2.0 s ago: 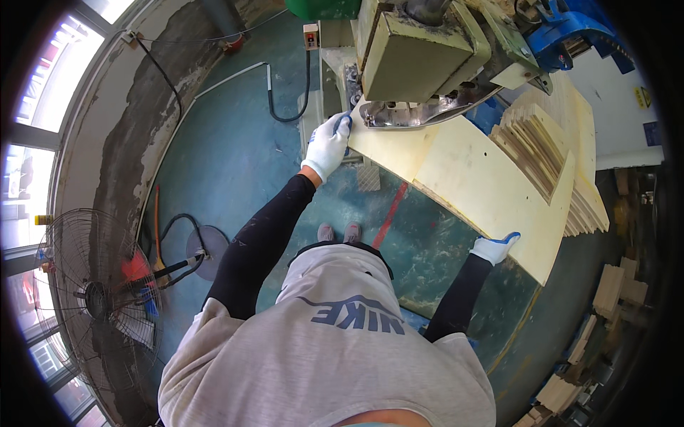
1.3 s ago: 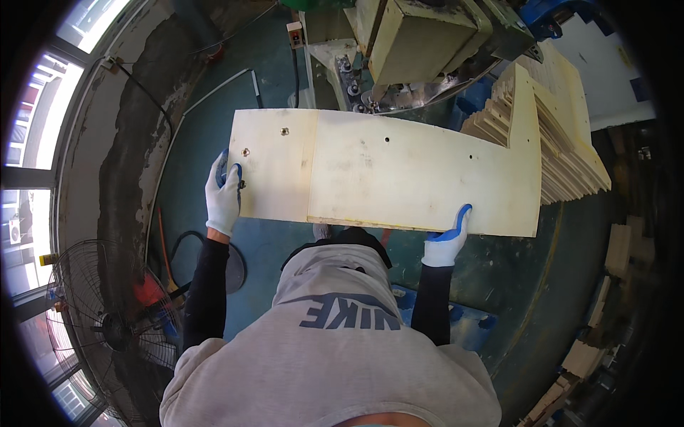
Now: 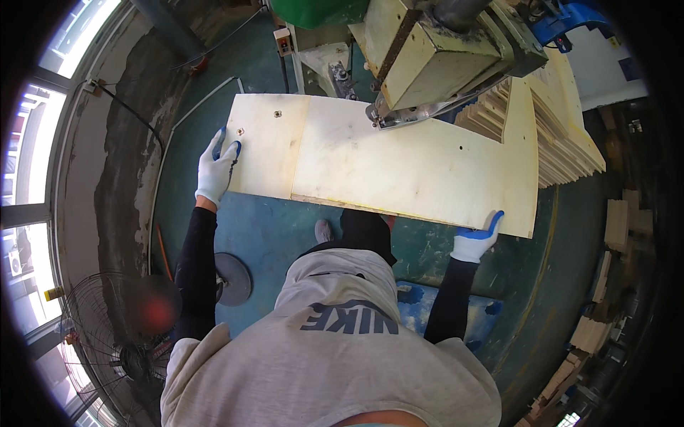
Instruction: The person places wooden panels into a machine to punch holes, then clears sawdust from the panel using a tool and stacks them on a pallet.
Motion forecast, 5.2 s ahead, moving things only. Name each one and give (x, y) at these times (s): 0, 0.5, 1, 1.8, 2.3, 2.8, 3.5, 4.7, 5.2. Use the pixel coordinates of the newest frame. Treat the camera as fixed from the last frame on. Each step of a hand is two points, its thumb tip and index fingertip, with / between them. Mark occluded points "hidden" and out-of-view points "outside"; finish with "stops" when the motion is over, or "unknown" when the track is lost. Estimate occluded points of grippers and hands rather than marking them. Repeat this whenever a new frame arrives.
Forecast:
L-shaped plywood panel: (395, 165) (401, 168) (403, 170) (346, 178) (343, 161) (344, 158) (380, 168) (369, 163) (370, 166)
left hand: (237, 143)/(225, 132) (228, 128)/(220, 116) (288, 177)/(295, 168) (198, 185)/(207, 172) (210, 166)/(218, 155) (211, 165)/(220, 153) (271, 175)/(291, 165) (287, 175)/(291, 166) (287, 174)/(292, 166)
right hand: (502, 214)/(493, 198) (530, 217)/(519, 214) (525, 209)/(518, 208) (475, 203)/(467, 201) (477, 185)/(471, 184) (475, 185)/(468, 187) (474, 159)/(472, 153) unknown

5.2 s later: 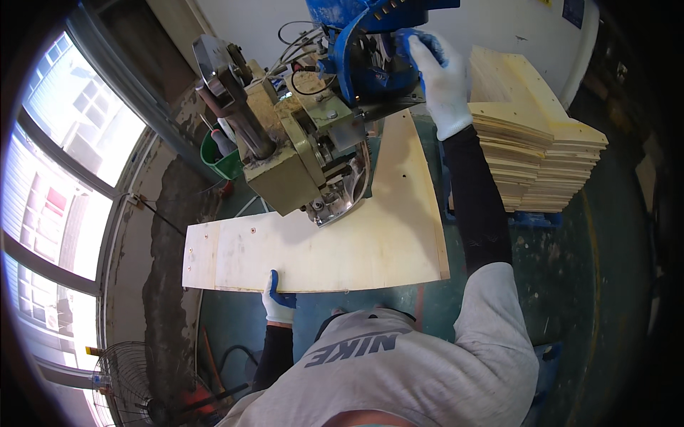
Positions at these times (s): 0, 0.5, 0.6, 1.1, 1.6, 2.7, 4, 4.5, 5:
L-shaped plywood panel: (342, 256) (344, 258) (343, 257) (339, 256) (305, 307) (275, 279) (222, 303) (224, 292) (222, 294)
left hand: (273, 272)/(278, 266) (271, 271)/(277, 266) (270, 271)/(276, 265) (269, 271)/(273, 266) (236, 316)/(243, 308) (217, 281)/(221, 275) (177, 282)/(181, 277) (181, 275)/(184, 271) (182, 273)/(186, 269)
right hand: (410, 43)/(402, 36) (445, 166)/(444, 166) (437, 180)/(437, 179) (433, 186)/(429, 190) (397, 242)/(392, 241) (348, 243)/(350, 241) (306, 257)/(310, 250) stops

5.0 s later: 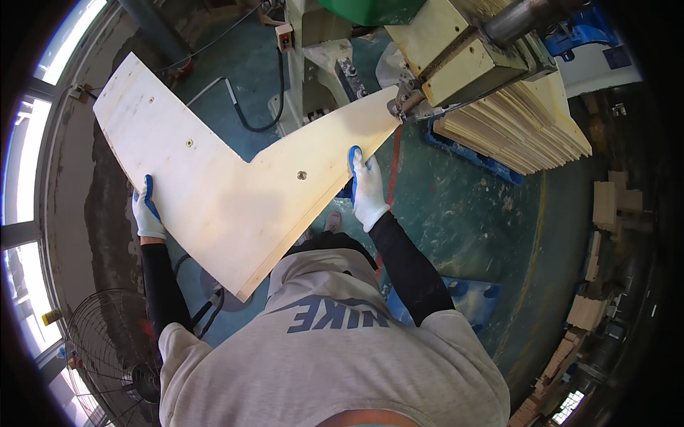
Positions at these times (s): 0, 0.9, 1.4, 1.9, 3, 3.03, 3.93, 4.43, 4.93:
L-shaped plywood panel: (219, 203) (213, 196) (214, 195) (184, 203) (486, 267) (492, 269) (584, 172) (575, 129) (571, 96)
left hand: (149, 177)/(152, 170) (147, 177)/(150, 171) (150, 172)/(153, 165) (152, 161)/(152, 156) (451, 216)/(447, 210) (464, 216)/(459, 208) (576, 156)/(574, 150) (463, 154)/(461, 156) (486, 149)/(483, 151)
right hand: (357, 148)/(348, 146) (354, 156)/(343, 155) (356, 157)/(346, 159) (359, 151)/(347, 148) (541, 287)/(535, 279) (541, 295)/(536, 287) (571, 199)/(576, 200) (576, 145)/(579, 144) (556, 100)/(560, 96)

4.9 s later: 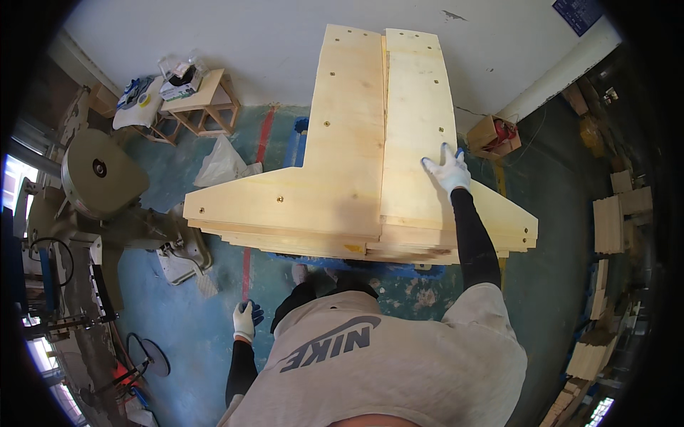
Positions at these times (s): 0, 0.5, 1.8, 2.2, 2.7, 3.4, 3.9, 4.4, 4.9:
L-shaped plywood panel: (419, 160) (419, 148) hidden hidden hidden hidden (376, 179) stops
L-shaped plywood panel with dark stain: hidden hidden outside outside outside outside outside (180, 406) (205, 381)
left hand: (250, 302)/(252, 302) (276, 331)/(278, 332) outside outside outside outside outside outside (176, 383)/(181, 386)
right hand: (431, 161)/(452, 145) (428, 173)/(441, 155) (219, 406)/(220, 402) outside outside outside (228, 395)/(226, 387) (210, 348)/(213, 347) (246, 349)/(248, 343)

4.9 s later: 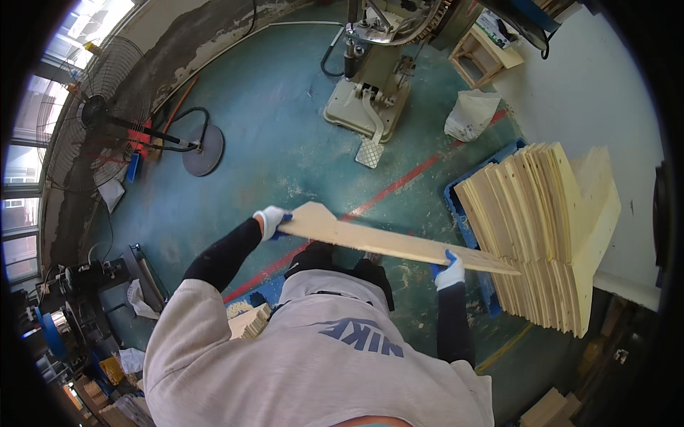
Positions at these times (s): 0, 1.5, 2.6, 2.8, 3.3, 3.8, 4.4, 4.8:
L-shaped plywood panel with dark stain: (353, 235) (340, 216) (321, 221) (338, 219) (347, 216) (342, 215) (342, 214) (349, 216)
left hand: (295, 204)/(294, 211) (264, 233)/(258, 224) (257, 162)/(262, 156) (270, 154)/(271, 130) (283, 149)/(286, 122) (280, 144)/(281, 117) (274, 156)/(277, 130) (277, 177)/(279, 151)
right hand: (453, 246)/(449, 242) (458, 241)/(447, 223) unknown

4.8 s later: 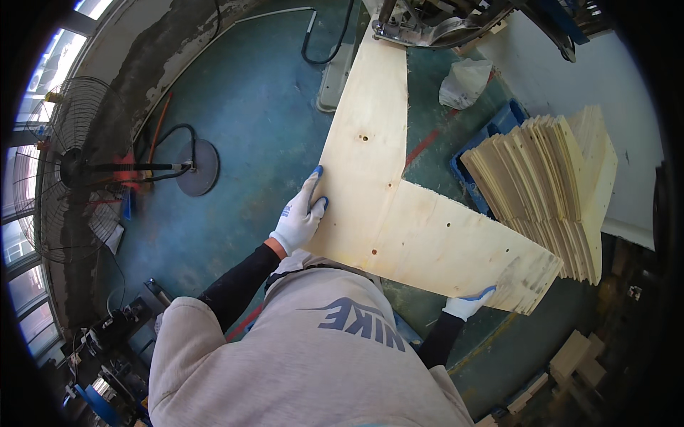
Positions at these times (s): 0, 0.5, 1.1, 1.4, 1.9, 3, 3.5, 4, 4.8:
L-shaped plywood panel with dark stain: (398, 224) (405, 231) (400, 190) (405, 144) (415, 131) (415, 151) (406, 153) (402, 155) (392, 156)
screwdriver with black and red handle: hidden hidden hidden hidden hidden outside outside hidden (346, 6)
left hand: (322, 201)/(316, 172) (321, 205)/(315, 171) (309, 160)/(301, 128) (323, 107)/(316, 86) (338, 86)/(332, 63) (302, 2)/outside outside unknown
right hand: (493, 290)/(488, 270) (485, 292)/(483, 268) (485, 245)/(478, 227) (495, 206)/(487, 191) (493, 210)/(487, 197) (487, 216)/(479, 198) (481, 225)/(476, 207) (473, 228)/(468, 210) (474, 226)/(468, 205)

